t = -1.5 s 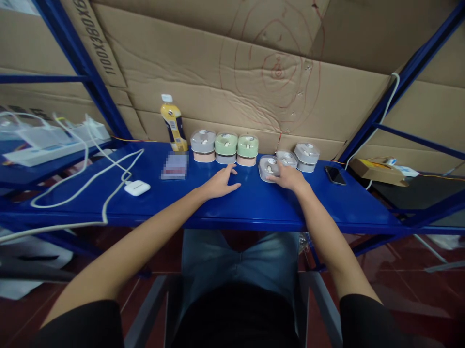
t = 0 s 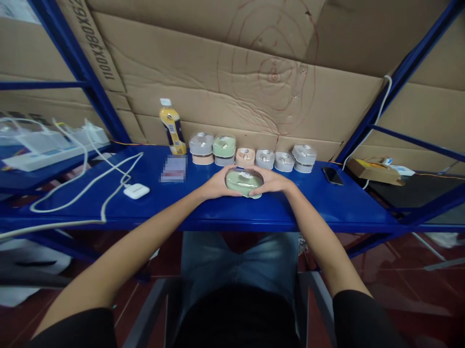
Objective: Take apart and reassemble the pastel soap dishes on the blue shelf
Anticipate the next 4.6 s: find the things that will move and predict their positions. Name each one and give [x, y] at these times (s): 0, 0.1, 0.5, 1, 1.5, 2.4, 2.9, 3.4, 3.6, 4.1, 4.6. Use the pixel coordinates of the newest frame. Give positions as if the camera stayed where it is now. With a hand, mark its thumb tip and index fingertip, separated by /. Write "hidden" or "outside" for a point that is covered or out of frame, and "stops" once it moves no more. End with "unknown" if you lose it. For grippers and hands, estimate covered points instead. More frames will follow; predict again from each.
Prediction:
green soap dish: [243, 181] [242, 181] [245, 181] [231, 169] [242, 179] [243, 182] [245, 182] [282, 144] [282, 149] [285, 153] [285, 153]
peach soap dish: [245, 157] [245, 157] [245, 157] [245, 157] [245, 157] [245, 157] [245, 157] [245, 157] [245, 157] [239, 156] [242, 175]
left hand: [242, 196]/[239, 167] [244, 198]/[239, 167] [245, 194]/[245, 184] [232, 177]/[228, 170] [243, 196]/[238, 165] [243, 199]/[240, 163] [242, 199]/[239, 166] [241, 187]/[237, 168] [241, 187]/[238, 169] [240, 187]/[238, 171] [239, 180]/[235, 162]
right hand: [247, 196]/[240, 171] [239, 196]/[237, 170] [263, 171]/[267, 160] [266, 175]/[271, 162] [241, 190]/[237, 170] [241, 194]/[235, 173] [247, 198]/[243, 171] [279, 152]/[291, 140] [278, 154]/[291, 145] [245, 164]/[247, 149] [236, 179]/[249, 167]

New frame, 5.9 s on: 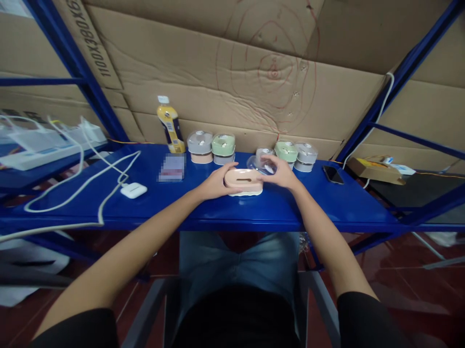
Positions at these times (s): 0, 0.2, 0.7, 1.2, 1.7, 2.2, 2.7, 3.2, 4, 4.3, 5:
peach soap dish: [243, 179] [243, 179] [243, 180] [244, 180] [243, 180] [263, 144] [265, 146] stops
green soap dish: [223, 145] [223, 145] [223, 145] [223, 145] [223, 145] [223, 145] [223, 145] [220, 146] [235, 168] [239, 176] [233, 164]
left hand: [241, 189]/[238, 164] [244, 196]/[240, 163] [244, 195]/[241, 164] [244, 191]/[240, 167] [241, 194]/[238, 169] [238, 180]/[234, 166] [239, 182]/[235, 169] [236, 179]/[233, 173] [235, 169]/[234, 162] [241, 190]/[235, 162] [234, 174]/[231, 169]
right hand: [255, 179]/[256, 159] [243, 192]/[238, 168] [240, 195]/[234, 173] [246, 193]/[240, 167] [248, 196]/[241, 170] [260, 153]/[270, 141] [243, 146]/[257, 133] [228, 158]/[222, 141] [247, 181]/[242, 158] [240, 188]/[240, 163] [258, 158]/[259, 147]

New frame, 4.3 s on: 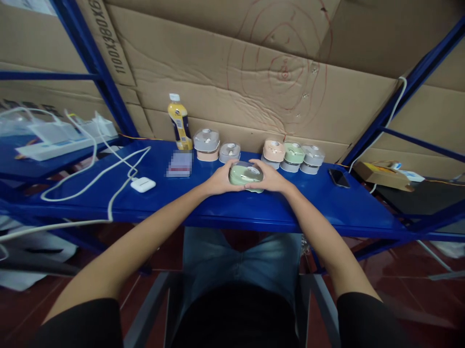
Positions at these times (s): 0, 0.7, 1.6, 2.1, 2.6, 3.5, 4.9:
green soap dish: [246, 175] [241, 163] [247, 177] [248, 179] [248, 179] [251, 176] [261, 159]
grey soap dish: [230, 153] [230, 153] [230, 153] [230, 153] [230, 153] [230, 153] [248, 178]
left hand: [246, 190]/[241, 161] [240, 173]/[237, 168] [245, 193]/[241, 163] [245, 195]/[243, 163] [244, 197]/[243, 163] [240, 182]/[237, 162] [245, 194]/[247, 165]
right hand: [245, 187]/[246, 162] [264, 158]/[266, 148] [247, 189]/[244, 167] [247, 192]/[242, 168] [247, 193]/[241, 169] [252, 191]/[249, 165] [241, 194]/[242, 166]

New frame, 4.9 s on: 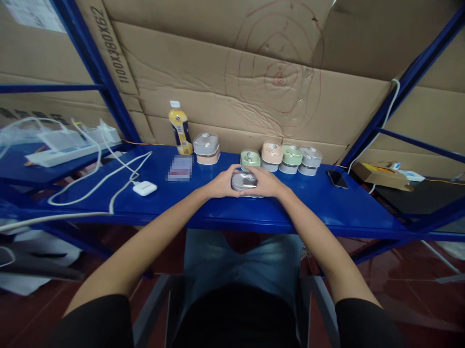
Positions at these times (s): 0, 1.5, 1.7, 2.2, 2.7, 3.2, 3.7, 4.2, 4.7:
grey soap dish: [244, 180] [248, 182] [248, 183] [237, 150] [252, 149] stops
grey soap dish: [206, 144] [206, 144] [206, 144] [206, 144] [206, 144] [211, 143] [240, 151] [251, 180] [249, 178]
left hand: [244, 196]/[245, 167] [248, 198]/[248, 169] [248, 198]/[247, 169] [240, 162]/[225, 143] [257, 154]/[246, 144] [221, 148]/[201, 132] [237, 166]/[232, 140] [249, 198]/[250, 166] [245, 188]/[247, 181]
right hand: [240, 196]/[240, 169] [246, 195]/[243, 172] [246, 197]/[242, 173] [286, 149]/[274, 150] [286, 149]/[275, 156] [284, 150]/[273, 157] [266, 162]/[269, 155] [246, 193]/[247, 169] [269, 169]/[271, 164]

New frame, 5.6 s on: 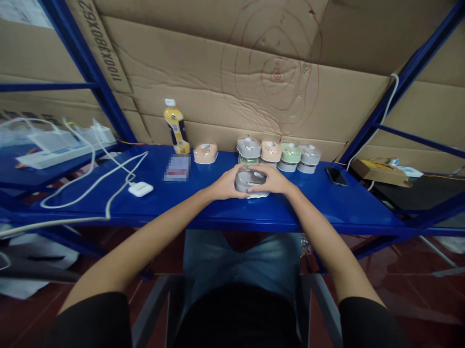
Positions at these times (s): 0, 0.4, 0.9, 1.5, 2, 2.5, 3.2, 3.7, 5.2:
grey soap dish: [250, 180] [250, 183] [237, 179] [231, 154] stops
peach soap dish: [206, 153] [206, 153] [206, 153] [206, 153] [208, 151] [204, 141] [251, 181] stops
left hand: [250, 196]/[249, 165] [250, 200]/[251, 166] [238, 193]/[228, 170] [237, 162]/[225, 151] [216, 153]/[204, 143] [216, 148]/[198, 137] [251, 197]/[254, 166] [249, 188]/[253, 183] [252, 194]/[251, 162]
right hand: [248, 193]/[245, 169] [246, 195]/[242, 171] [261, 164]/[254, 164] [259, 165]/[256, 176] [257, 166]/[256, 176] [260, 164]/[257, 171] [246, 194]/[247, 167] [268, 161]/[271, 154] [247, 193]/[244, 170]

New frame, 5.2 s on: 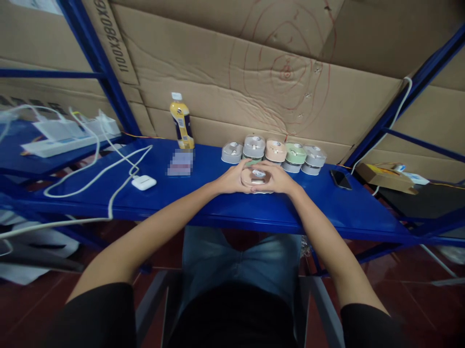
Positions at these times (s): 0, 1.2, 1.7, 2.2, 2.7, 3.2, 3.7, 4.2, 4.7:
green soap dish: [296, 153] [296, 153] [286, 151] [281, 149] stops
peach soap dish: [275, 151] [275, 151] [264, 149] [259, 146] stops
green soap dish: [252, 160] [252, 160] [241, 159] [235, 158] stops
grey soap dish: [254, 146] [254, 146] [243, 145] [236, 143] stops
grey soap dish: [232, 153] [232, 153] [222, 156] [214, 155] stops
peach soap dish: [256, 177] [233, 143] [221, 141] [214, 140] stops
grey soap dish: [315, 156] [315, 156] [304, 154] [297, 152] [270, 156] [259, 179] [260, 177] [244, 168] [263, 178]
grey soap dish: [272, 163] [272, 163] [261, 163] [255, 161] stops
grey soap dish: [292, 167] [292, 167] [281, 166] [274, 164] stops
grey soap dish: [311, 169] [311, 169] [301, 168] [298, 162] stops
left hand: [255, 193]/[255, 161] [237, 144]/[226, 136] [220, 142]/[212, 134] [218, 140]/[202, 131] [252, 167]/[249, 141] [257, 197]/[258, 164] [255, 184]/[257, 182] [238, 173]/[239, 169] [262, 194]/[260, 161]
right hand: [250, 192]/[247, 169] [325, 154]/[321, 154] [304, 156]/[308, 153] [288, 161]/[305, 149] [276, 172]/[275, 146] [252, 192]/[252, 167] [276, 174]/[276, 169] [276, 181]/[278, 166] [257, 192]/[252, 167]

